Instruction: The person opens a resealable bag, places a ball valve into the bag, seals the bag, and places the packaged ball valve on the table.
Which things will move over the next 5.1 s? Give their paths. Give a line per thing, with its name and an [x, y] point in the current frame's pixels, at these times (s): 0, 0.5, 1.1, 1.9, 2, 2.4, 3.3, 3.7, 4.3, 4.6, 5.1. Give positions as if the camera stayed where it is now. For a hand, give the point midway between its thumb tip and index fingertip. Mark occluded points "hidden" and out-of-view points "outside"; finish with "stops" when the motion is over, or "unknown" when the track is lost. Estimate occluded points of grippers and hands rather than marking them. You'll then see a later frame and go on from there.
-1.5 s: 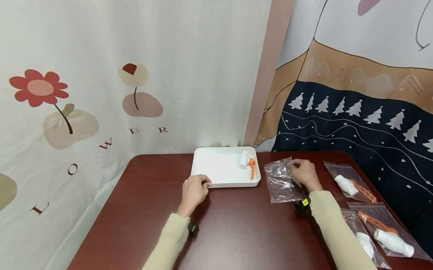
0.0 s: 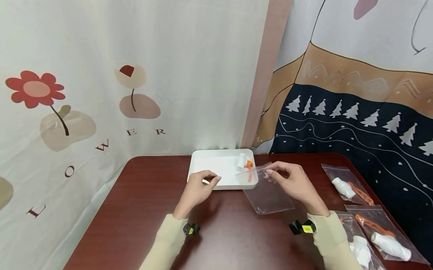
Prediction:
clear resealable plastic bag: [267, 191] [255, 202] [252, 208] [237, 197] [237, 199] [240, 206] [244, 201] stops
left hand: [214, 179] [234, 181] [234, 195] [233, 193] [234, 192] [239, 196] [237, 190] [234, 191] [224, 198] [214, 201] [217, 200]
right hand: [260, 172] [244, 183] [240, 190] [241, 185] [236, 192] [232, 199] [238, 193] [240, 193] [249, 192] [251, 195] [248, 193]

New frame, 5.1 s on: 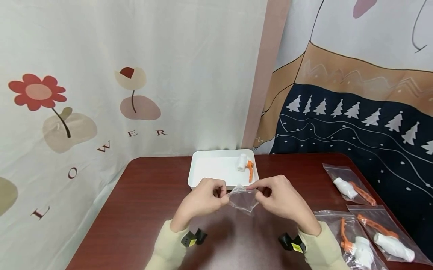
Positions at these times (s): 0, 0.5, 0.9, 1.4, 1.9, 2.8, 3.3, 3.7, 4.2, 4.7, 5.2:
clear resealable plastic bag: [244, 200] [254, 194] [260, 191] [261, 190] [260, 192] [261, 192] [260, 193] [261, 193] [260, 194] [259, 196] [258, 198]
white ball valve with orange handle: [246, 164] [246, 164] [246, 164] [246, 164] [247, 163] [247, 164] [244, 163] [243, 161] [242, 156] [239, 156] [236, 158]
left hand: [217, 201] [228, 185] [232, 166] [236, 159] [242, 164] [238, 161] [238, 159] [237, 157] [234, 150] [229, 150] [226, 151]
right hand: [248, 193] [257, 183] [262, 180] [264, 181] [263, 182] [263, 182] [263, 182] [262, 181] [261, 182] stops

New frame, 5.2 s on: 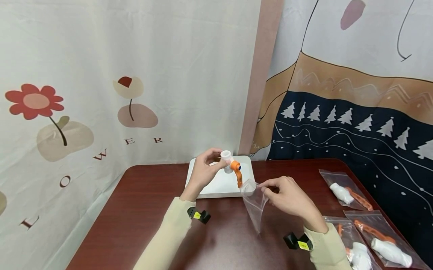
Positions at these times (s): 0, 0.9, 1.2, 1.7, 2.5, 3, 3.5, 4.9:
clear resealable plastic bag: [254, 205] [253, 209] [253, 210] [254, 212] [256, 212] [257, 211] [258, 207] [236, 204]
white ball valve with orange handle: [231, 164] [233, 166] [241, 173] [250, 186] [252, 195] [253, 201] [255, 206] [234, 205]
left hand: [222, 158] [223, 163] [231, 170] [242, 181] [246, 191] [244, 197] [244, 189] [224, 186]
right hand: [255, 189] [253, 192] [252, 192] [252, 193] [252, 193] [252, 190] [249, 191] [240, 215]

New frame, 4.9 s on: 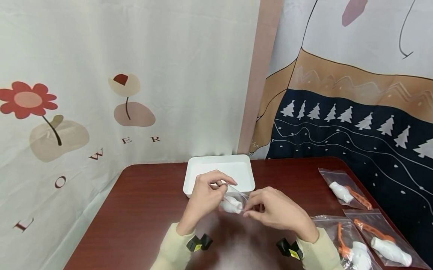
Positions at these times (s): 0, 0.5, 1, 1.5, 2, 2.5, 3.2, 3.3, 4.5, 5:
clear resealable plastic bag: [235, 204] [240, 213] [239, 213] [240, 207] [242, 203] [241, 201] [238, 201] [236, 199] [236, 208] [234, 208]
white ball valve with orange handle: [233, 205] [242, 214] [241, 214] [246, 206] [247, 203] [247, 200] [242, 201] [241, 199] [241, 209] [239, 208]
left hand: [223, 186] [216, 203] [212, 204] [222, 197] [224, 188] [224, 184] [224, 183] [225, 182] [236, 193] [235, 192]
right hand: [239, 215] [245, 205] [246, 203] [252, 193] [255, 189] [256, 185] [255, 186] [255, 185] [237, 195] [237, 195]

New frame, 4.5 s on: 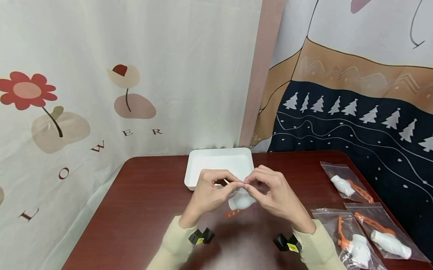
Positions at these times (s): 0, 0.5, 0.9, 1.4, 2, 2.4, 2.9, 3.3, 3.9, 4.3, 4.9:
clear resealable plastic bag: [236, 200] [235, 200] [236, 201] [236, 199] [237, 200] [237, 198] [237, 197] [238, 198] [235, 196] [234, 196] [230, 192]
white ball valve with orange handle: [242, 202] [240, 201] [240, 201] [241, 200] [241, 201] [241, 199] [241, 199] [242, 199] [238, 197] [238, 197] [235, 193]
left hand: [236, 186] [236, 184] [236, 184] [237, 184] [236, 185] [235, 184] [237, 185] [237, 183] [230, 179] [229, 179] [222, 174]

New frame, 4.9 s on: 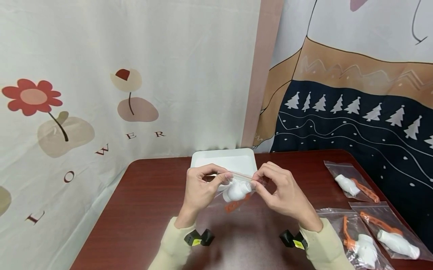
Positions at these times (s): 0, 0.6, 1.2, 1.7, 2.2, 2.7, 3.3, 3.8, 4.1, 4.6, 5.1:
clear resealable plastic bag: [233, 193] [230, 191] [238, 200] [239, 202] [236, 198] [230, 193] [229, 192] [233, 192] [235, 193] [250, 183] [274, 176]
white ball valve with orange handle: [237, 194] [235, 191] [242, 201] [243, 204] [240, 201] [234, 195] [233, 194] [236, 194] [240, 194] [255, 183] [279, 173]
left hand: [224, 174] [221, 172] [238, 183] [240, 183] [235, 179] [223, 173] [223, 172] [225, 171] [226, 171] [234, 189] [258, 185]
right hand: [246, 184] [251, 183] [240, 187] [240, 189] [241, 188] [243, 188] [245, 186] [233, 189] [237, 188] [255, 172] [276, 161]

